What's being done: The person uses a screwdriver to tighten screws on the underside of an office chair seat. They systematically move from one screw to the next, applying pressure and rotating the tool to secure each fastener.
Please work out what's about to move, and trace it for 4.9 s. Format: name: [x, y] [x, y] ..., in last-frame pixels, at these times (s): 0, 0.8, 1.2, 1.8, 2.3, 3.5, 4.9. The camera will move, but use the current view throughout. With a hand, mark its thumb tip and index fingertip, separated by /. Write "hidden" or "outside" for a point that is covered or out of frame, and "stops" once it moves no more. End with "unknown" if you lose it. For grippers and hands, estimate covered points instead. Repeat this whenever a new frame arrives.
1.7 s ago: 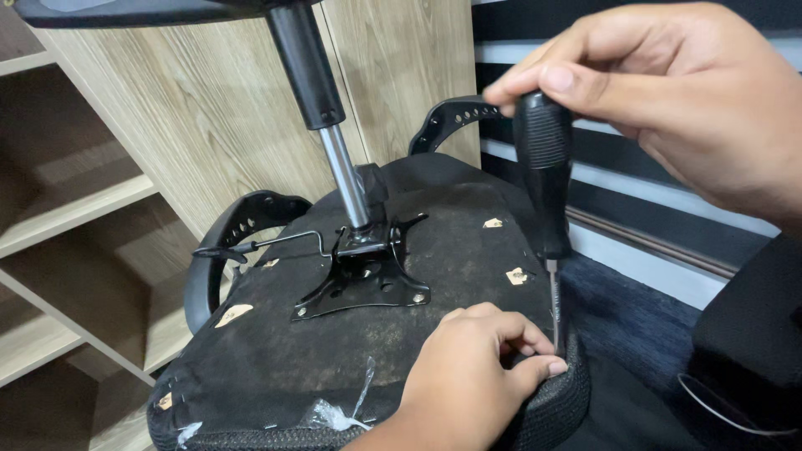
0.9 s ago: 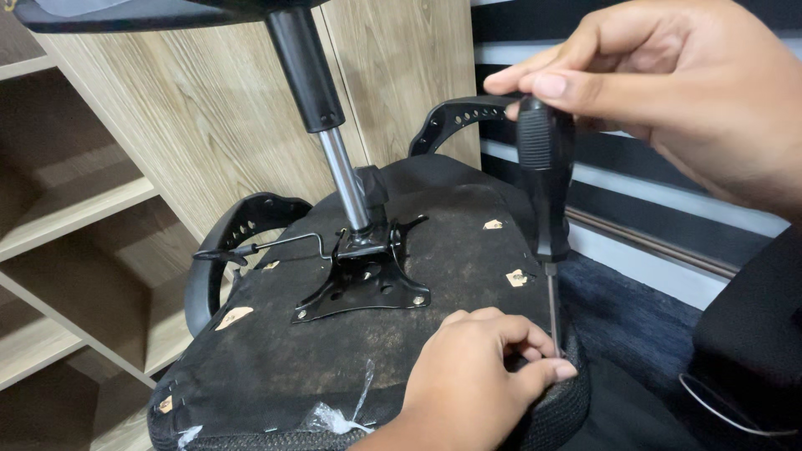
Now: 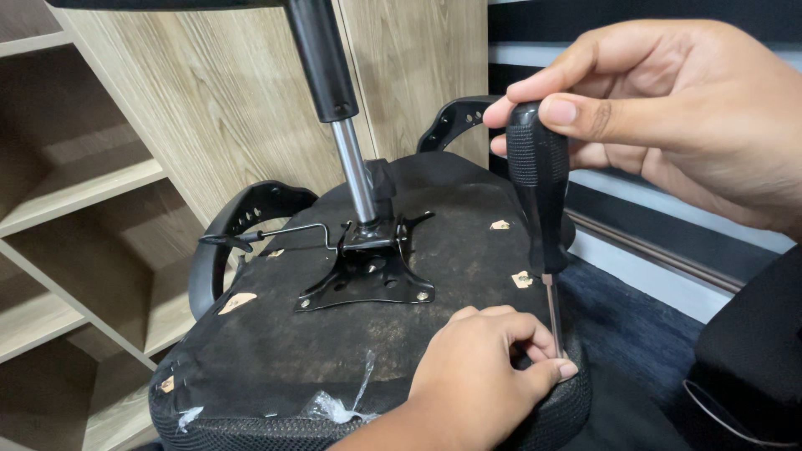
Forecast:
black-handled screwdriver: [545, 231] [545, 238] [534, 243] [532, 254] [539, 243] [572, 226] [571, 223]
left hand: [567, 375]/[546, 369] [571, 214]/[502, 176] [559, 218]/[535, 226] [556, 217]/[508, 200] [559, 197]/[516, 159] [516, 366]/[531, 342] [536, 395]/[560, 365]
right hand: [555, 105]/[520, 106] [543, 102]/[515, 100] [530, 120]/[496, 116] [501, 169]/[491, 136] [524, 131]/[505, 115] [549, 175]/[554, 106] [582, 142]/[565, 87]

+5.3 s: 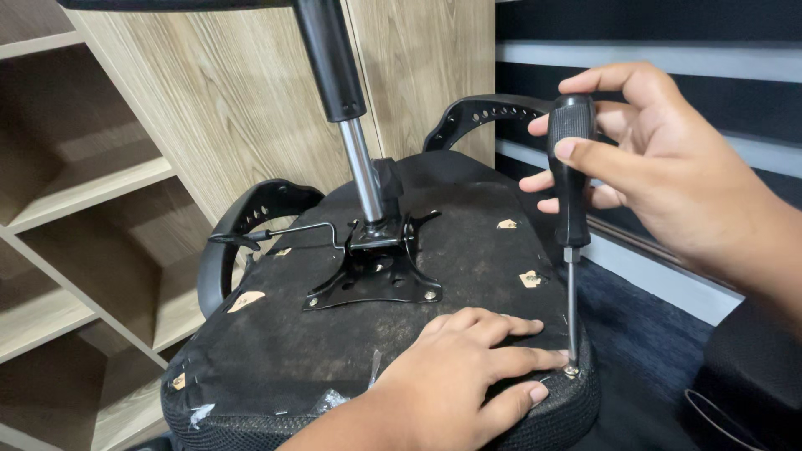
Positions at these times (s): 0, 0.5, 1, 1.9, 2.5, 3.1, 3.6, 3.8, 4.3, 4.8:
black-handled screwdriver: [573, 224] [573, 226] [564, 224] [549, 227] [553, 224] [547, 228] stops
left hand: [537, 398]/[561, 365] [587, 381]/[577, 371] [589, 377]/[566, 363] [583, 376]/[545, 366] [574, 364]/[548, 367] [569, 362]/[555, 369] [575, 371]/[568, 364] [574, 367]/[569, 360] [569, 369]/[567, 362] [570, 373]/[568, 367]
right hand: [571, 146]/[569, 87] [575, 142]/[573, 85] [580, 142]/[557, 76] [554, 125]/[537, 97] [532, 150]/[535, 92] [534, 153]/[523, 97] [522, 154]/[516, 96] [550, 114]/[526, 92] [551, 100]/[517, 93] [541, 104]/[532, 105]

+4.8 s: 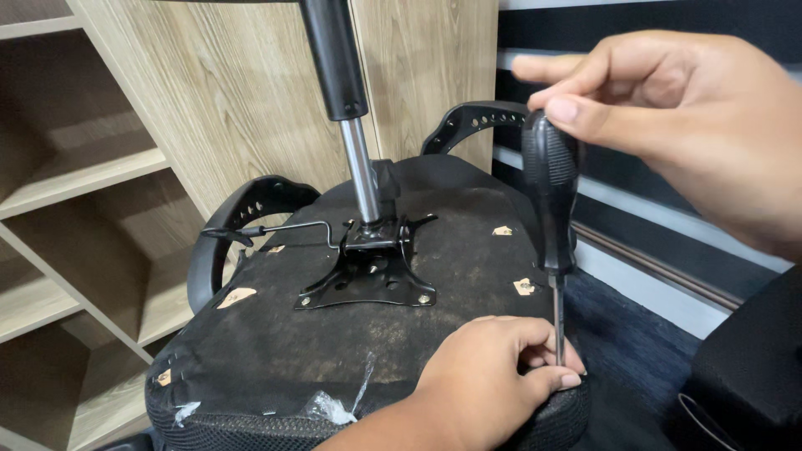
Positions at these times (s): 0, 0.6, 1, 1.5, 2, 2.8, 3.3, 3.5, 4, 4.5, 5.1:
black-handled screwdriver: [556, 241] [558, 248] [545, 247] [558, 252] [561, 256] [562, 252] [562, 254] [565, 239] [557, 237] [554, 239] [573, 237]
black office chair: [373, 269] [373, 269] [373, 269] [373, 269] [373, 269] [373, 269] [373, 269] [373, 269] [373, 269] [373, 269] [360, 278]
small silver screw: hidden [564, 380] [564, 379] [569, 381] [566, 383] [583, 380] [589, 380] [586, 374] [597, 380] stops
left hand: [571, 385]/[568, 379] [597, 205]/[521, 174] [545, 180]/[516, 156] [578, 189]/[527, 150] [597, 217]/[550, 186] [572, 184]/[544, 157] [560, 191]/[537, 164] [562, 192]/[536, 171] [539, 209]/[542, 180] [365, 283]/[353, 257] [381, 223]/[356, 204]
right hand: [553, 116]/[543, 116] [556, 92]/[548, 116] [567, 119]/[527, 109] [535, 137]/[530, 121] [547, 143]/[548, 128] [553, 144]/[533, 137] [559, 136]/[516, 137] [571, 126]/[533, 96] [552, 131]/[515, 92] [549, 152]/[508, 97] [592, 144]/[550, 159]

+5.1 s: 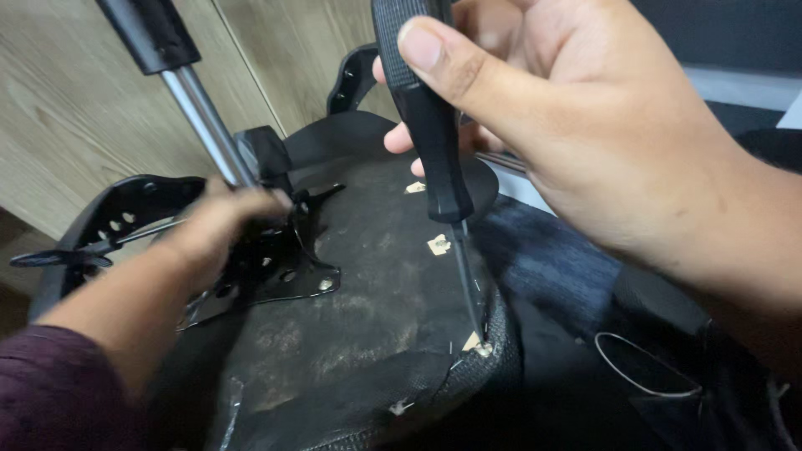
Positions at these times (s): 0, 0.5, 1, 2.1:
black-handled screwdriver: [442, 173] [428, 169] [481, 112] [500, 125]
black office chair: [267, 263] [285, 265] [287, 231] [266, 245]
left hand: [281, 196]/[253, 179] [263, 128]/[268, 157] [337, 131]/[290, 145] [541, 318]/[517, 311]
right hand: [430, 44]/[398, 78] [360, 17]/outside outside outside

